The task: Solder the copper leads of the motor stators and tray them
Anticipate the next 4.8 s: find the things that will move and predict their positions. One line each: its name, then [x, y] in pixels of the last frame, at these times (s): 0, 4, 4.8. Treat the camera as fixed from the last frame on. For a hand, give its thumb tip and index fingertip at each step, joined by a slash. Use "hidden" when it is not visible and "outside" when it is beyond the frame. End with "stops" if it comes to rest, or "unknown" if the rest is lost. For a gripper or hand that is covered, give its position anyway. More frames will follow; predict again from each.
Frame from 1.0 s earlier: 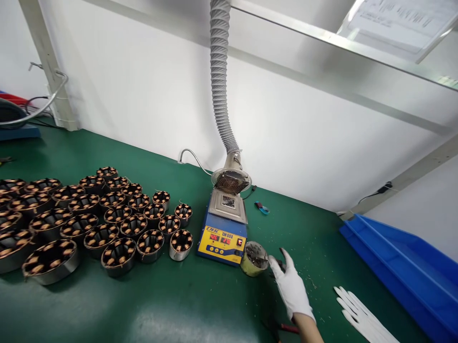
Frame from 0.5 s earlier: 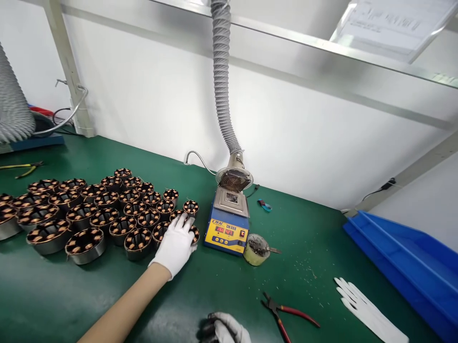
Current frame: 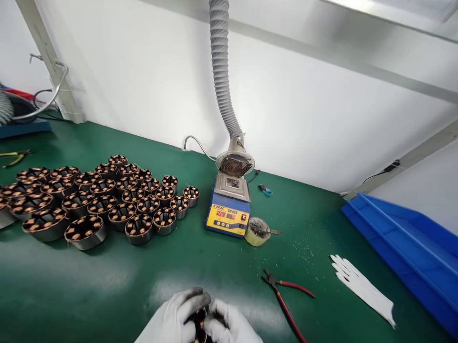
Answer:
steel motor stator with copper windings: [201, 324] [192, 325] [191, 322]
left hand: [197, 321]/[203, 318] [189, 324]/[199, 316] [193, 336]/[197, 319]
right hand: [200, 321]/[197, 318] [268, 248]/[271, 243] [261, 274]/[262, 281]

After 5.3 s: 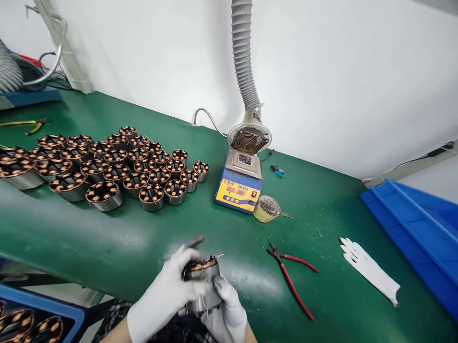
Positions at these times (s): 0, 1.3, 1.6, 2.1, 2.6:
steel motor stator with copper windings: [203, 284] [212, 277] [208, 283] [203, 283] [195, 282]
left hand: [201, 286]/[205, 259] [200, 302]/[202, 244] [197, 242]/[195, 246] [184, 238]/[185, 241] [176, 230]/[180, 230]
right hand: [214, 280]/[195, 262] [223, 259]/[189, 260] [220, 262]/[189, 276] [195, 294]/[199, 253] [175, 292]/[207, 254]

